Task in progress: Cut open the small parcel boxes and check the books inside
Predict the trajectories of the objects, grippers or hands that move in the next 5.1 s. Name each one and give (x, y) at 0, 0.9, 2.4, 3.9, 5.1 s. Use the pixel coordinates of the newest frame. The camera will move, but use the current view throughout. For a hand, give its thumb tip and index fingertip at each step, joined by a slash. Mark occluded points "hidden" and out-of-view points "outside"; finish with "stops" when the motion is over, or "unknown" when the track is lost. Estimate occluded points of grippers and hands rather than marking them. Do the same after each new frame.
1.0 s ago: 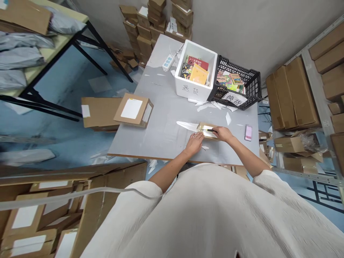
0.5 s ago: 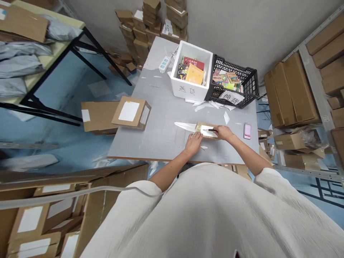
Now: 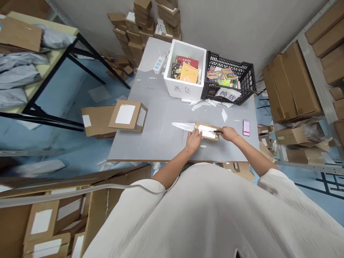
black and yellow utility knife: (218, 132) (233, 134) (221, 135) (223, 136) (221, 138)
left hand: (201, 137)/(202, 133) (202, 134)/(202, 131) (204, 140)/(209, 134) (204, 133)/(210, 128) (205, 135)/(211, 127)
right hand: (220, 133)/(219, 133) (236, 136)/(234, 136) (225, 136)/(222, 135) (225, 137)/(222, 137) (222, 141)/(220, 136)

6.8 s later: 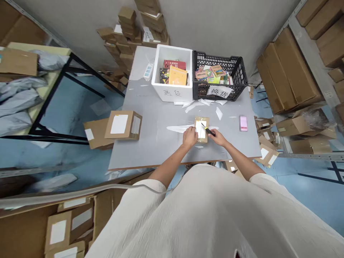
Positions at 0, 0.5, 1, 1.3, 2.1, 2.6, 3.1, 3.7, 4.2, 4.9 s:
black and yellow utility knife: (209, 131) (217, 127) (214, 132) (219, 132) (215, 133) (216, 136) (221, 135) (217, 136) (216, 136) (223, 131)
left hand: (196, 133)/(197, 129) (201, 139)/(208, 127) (202, 139)/(206, 133) (200, 139)/(205, 133) (200, 140)/(206, 133) (201, 139)/(206, 134) (202, 135)/(205, 125) (200, 133)/(204, 120) (200, 132)/(204, 124) (201, 132)/(203, 124)
right hand: (208, 134)/(209, 133) (214, 128)/(216, 128) (213, 133)/(215, 136) (220, 133)/(220, 134) (217, 134)/(216, 135) (217, 137)/(217, 140) (220, 136)/(220, 136) (217, 138)/(215, 133) (217, 139)/(214, 133) (223, 134)/(223, 130)

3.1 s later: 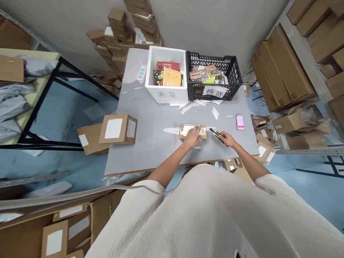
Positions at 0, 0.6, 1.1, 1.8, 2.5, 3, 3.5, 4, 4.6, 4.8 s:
black and yellow utility knife: (218, 135) (214, 136) (213, 136) (220, 131) (210, 131) (214, 133) (215, 134) (216, 129) (200, 127) (198, 126)
left hand: (199, 136)/(202, 126) (197, 134)/(201, 121) (196, 132)/(200, 124) (198, 133)/(200, 125) (187, 137)/(185, 128) (188, 135)/(184, 127) (188, 135)/(184, 128) (187, 134)/(188, 130) (188, 140)/(193, 131) (188, 139)/(193, 131)
right hand: (217, 136)/(217, 136) (215, 138)/(212, 133) (214, 139)/(212, 134) (220, 134)/(220, 130) (207, 132)/(209, 130) (211, 130)/(213, 130) (212, 130)/(214, 131) (214, 125)/(215, 125) (198, 128)/(198, 128) (197, 128)/(198, 128)

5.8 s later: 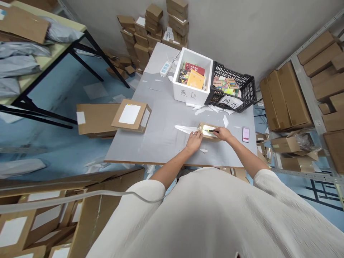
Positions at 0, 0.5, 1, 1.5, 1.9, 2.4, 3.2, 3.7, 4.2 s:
black and yellow utility knife: (213, 130) (220, 133) (230, 135) (232, 138) (231, 137) (225, 134) (224, 137) (226, 138) (226, 141)
left hand: (199, 141)/(204, 134) (200, 141)/(203, 133) (200, 140)/(203, 133) (212, 139)/(213, 134) stops
right hand: (214, 132)/(213, 133) (221, 133)/(221, 135) (230, 136)/(229, 137) (234, 139)/(232, 141) (233, 139)/(231, 138) (228, 134)/(225, 134) (227, 139)/(223, 139) (228, 140)/(226, 141) (227, 141)/(225, 143)

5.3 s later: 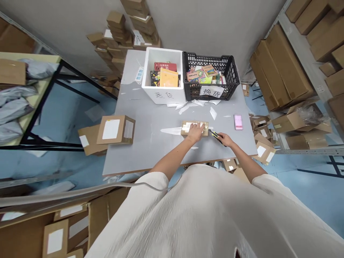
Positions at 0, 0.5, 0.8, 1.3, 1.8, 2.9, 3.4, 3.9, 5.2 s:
black and yellow utility knife: (217, 135) (216, 134) (215, 134) (216, 134) (215, 133) (217, 128) (202, 124) (205, 130) (215, 129)
left hand: (200, 135)/(203, 127) (204, 135)/(206, 130) (204, 135)/(207, 129) (200, 130)/(204, 122) (201, 130)/(205, 122) (202, 132)/(203, 125) (191, 135)/(192, 133) (196, 132)/(194, 126) (196, 138)/(201, 131)
right hand: (216, 137)/(216, 137) (216, 136)/(215, 136) (216, 135)/(215, 136) (216, 135)/(215, 132) (216, 136)/(214, 131) (216, 130)/(216, 127) (202, 127)/(203, 124) (204, 132)/(205, 131) (215, 131)/(216, 131)

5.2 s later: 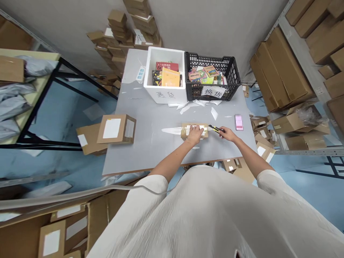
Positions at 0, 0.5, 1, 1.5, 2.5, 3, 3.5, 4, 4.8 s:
left hand: (197, 138)/(202, 131) (197, 137)/(202, 131) (197, 137)/(202, 131) (197, 137)/(203, 132) (201, 133)/(204, 124) (199, 131)/(203, 124) (200, 133)/(203, 125) (200, 134)/(203, 125) (200, 136)/(199, 130)
right hand: (216, 131)/(217, 131) (216, 129)/(213, 129) (216, 134)/(215, 135) (216, 137)/(218, 139) (218, 134)/(219, 134) (217, 138)/(216, 133) (217, 137)/(215, 133) (218, 137)/(216, 132) (223, 133)/(225, 132)

